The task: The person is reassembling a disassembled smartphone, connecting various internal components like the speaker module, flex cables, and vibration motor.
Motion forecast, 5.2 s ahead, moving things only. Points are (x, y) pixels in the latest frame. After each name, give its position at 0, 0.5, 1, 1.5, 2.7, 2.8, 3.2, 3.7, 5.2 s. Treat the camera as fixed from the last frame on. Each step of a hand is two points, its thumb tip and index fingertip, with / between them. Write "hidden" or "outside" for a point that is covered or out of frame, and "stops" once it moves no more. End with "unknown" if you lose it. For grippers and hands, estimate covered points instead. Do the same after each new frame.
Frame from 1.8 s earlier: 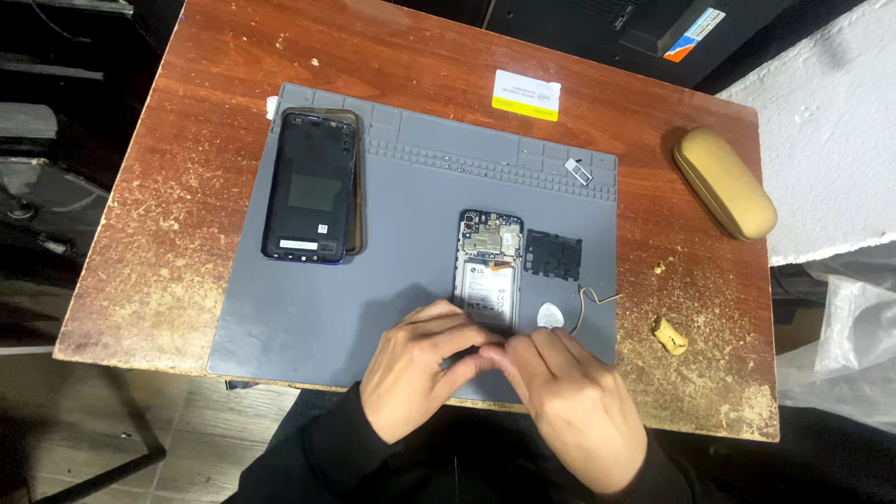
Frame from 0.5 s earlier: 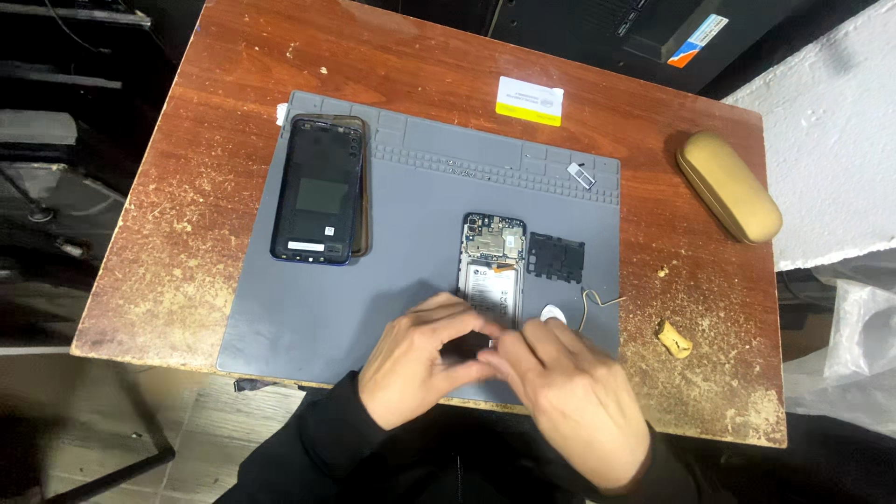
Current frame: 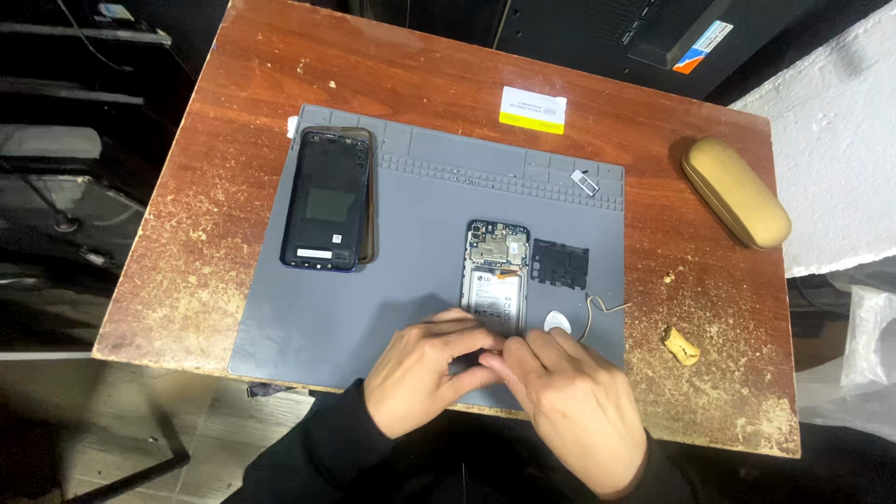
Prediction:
small black precision screwdriver: hidden (516, 398) (540, 409) (540, 417) (546, 413) (547, 409) (550, 406) (552, 399) (546, 373)
left hand: (502, 368)/(488, 362) (451, 188)/(454, 179) (443, 171)/(441, 169) (437, 170)/(435, 176) (482, 290)/(490, 293) (492, 326)/(500, 322) (486, 352)/(495, 350) (497, 352)/(503, 348) (497, 351)/(500, 366)
right hand: (486, 357)/(526, 378) (523, 394)/(558, 416) (551, 404)/(579, 425) (554, 411)/(576, 431) (561, 408)/(581, 431) (563, 406)/(582, 426) (568, 402)/(584, 423) (569, 397)/(585, 416) (558, 377)/(572, 387)

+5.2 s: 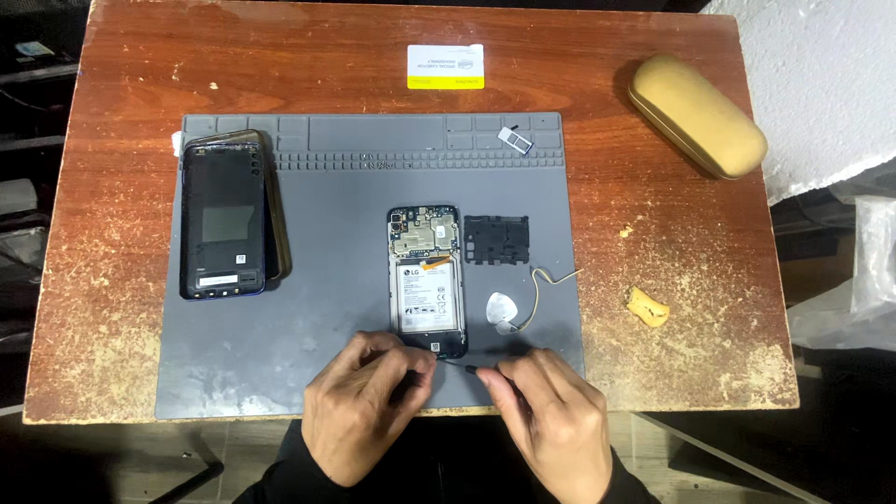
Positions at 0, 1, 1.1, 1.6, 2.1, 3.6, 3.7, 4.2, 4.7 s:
left hand: (417, 353)/(417, 372) (424, 359)/(421, 370) (423, 359)/(420, 368) (425, 358)/(422, 364) (437, 377)/(434, 368) (433, 384)/(434, 364) (434, 385)/(435, 364) (428, 387)/(429, 365) (428, 380)/(431, 365)
right hand: (485, 373)/(502, 381) (482, 368)/(500, 382) (481, 369)/(501, 382) (480, 370)/(500, 383) (496, 381)/(507, 379) (490, 401)/(492, 398) stops

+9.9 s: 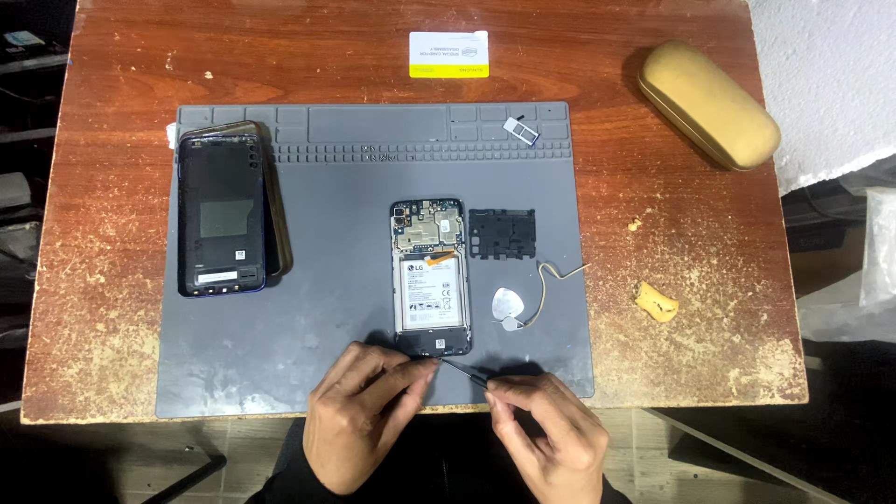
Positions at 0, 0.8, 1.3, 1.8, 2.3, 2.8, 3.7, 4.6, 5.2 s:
left hand: (428, 372)/(427, 363) (431, 369)/(428, 366) (434, 368)/(431, 362) (433, 367)/(427, 363) (435, 365)/(428, 367) (436, 353)/(428, 367) (433, 349)/(431, 355) (441, 353)/(439, 351) (441, 353)/(439, 350)

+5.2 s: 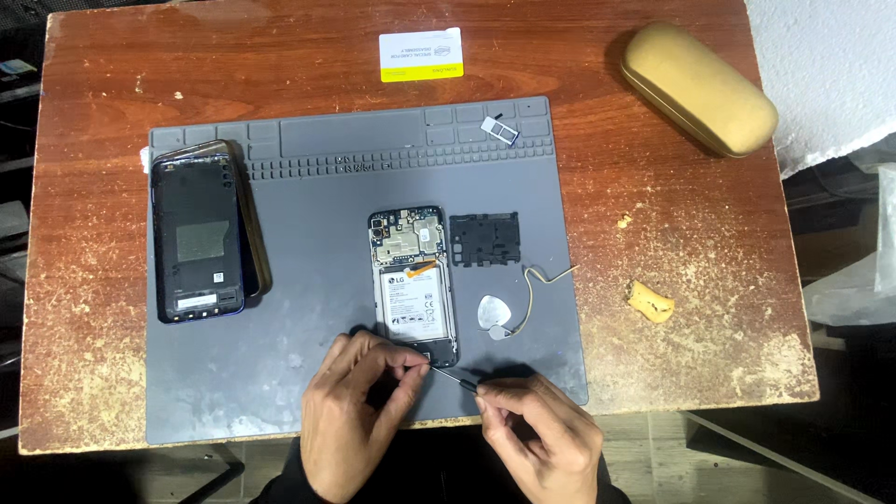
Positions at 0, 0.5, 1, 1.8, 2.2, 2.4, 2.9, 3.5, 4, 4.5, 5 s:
small black precision screwdriver: (468, 385) (477, 388) (451, 379) (433, 376) (421, 381) (419, 379) (409, 379) hidden hidden hidden hidden
left hand: (423, 368)/(421, 364) (416, 366)/(416, 363) (416, 372)/(398, 375) (409, 370)/(399, 371) (405, 371)/(398, 372) (404, 372)/(397, 373) (401, 374)/(402, 376) (401, 379)/(409, 377) (399, 377)/(395, 377) (401, 378)/(409, 376) (405, 375)/(406, 376)
right hand: (483, 397)/(484, 400) (489, 398)/(491, 397) (472, 387)/(466, 379) (452, 382)/(447, 383) (434, 392)/(431, 380) (427, 394)/(431, 378) (408, 407)/(407, 353) (399, 391)/(445, 412) (387, 408)/(393, 360) (390, 404)/(441, 408) (392, 405)/(403, 391)

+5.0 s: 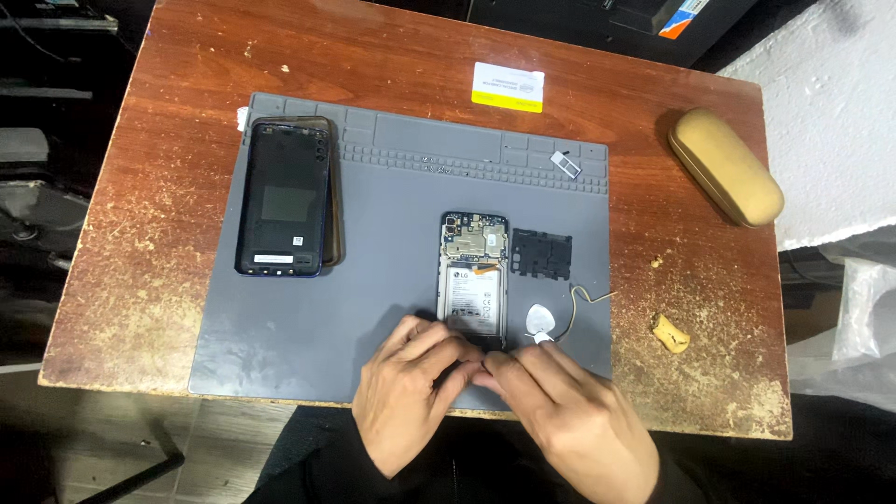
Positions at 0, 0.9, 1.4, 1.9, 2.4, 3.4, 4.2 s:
small black precision screwdriver: hidden (528, 379) (545, 416) (552, 423) (556, 411) (572, 373) (548, 411)
left hand: (479, 358)/(473, 361) (419, 318)/(406, 294) (425, 174)/(421, 166) (419, 162)/(410, 166) (474, 320)/(480, 309) (515, 369)/(513, 356) (514, 396)/(496, 383)
right hand: (481, 378)/(491, 367) (533, 379)/(561, 391) (558, 413)/(569, 424) (565, 420)/(577, 429) (567, 410)/(577, 416) (582, 386)/(579, 377) (545, 399)/(536, 387)

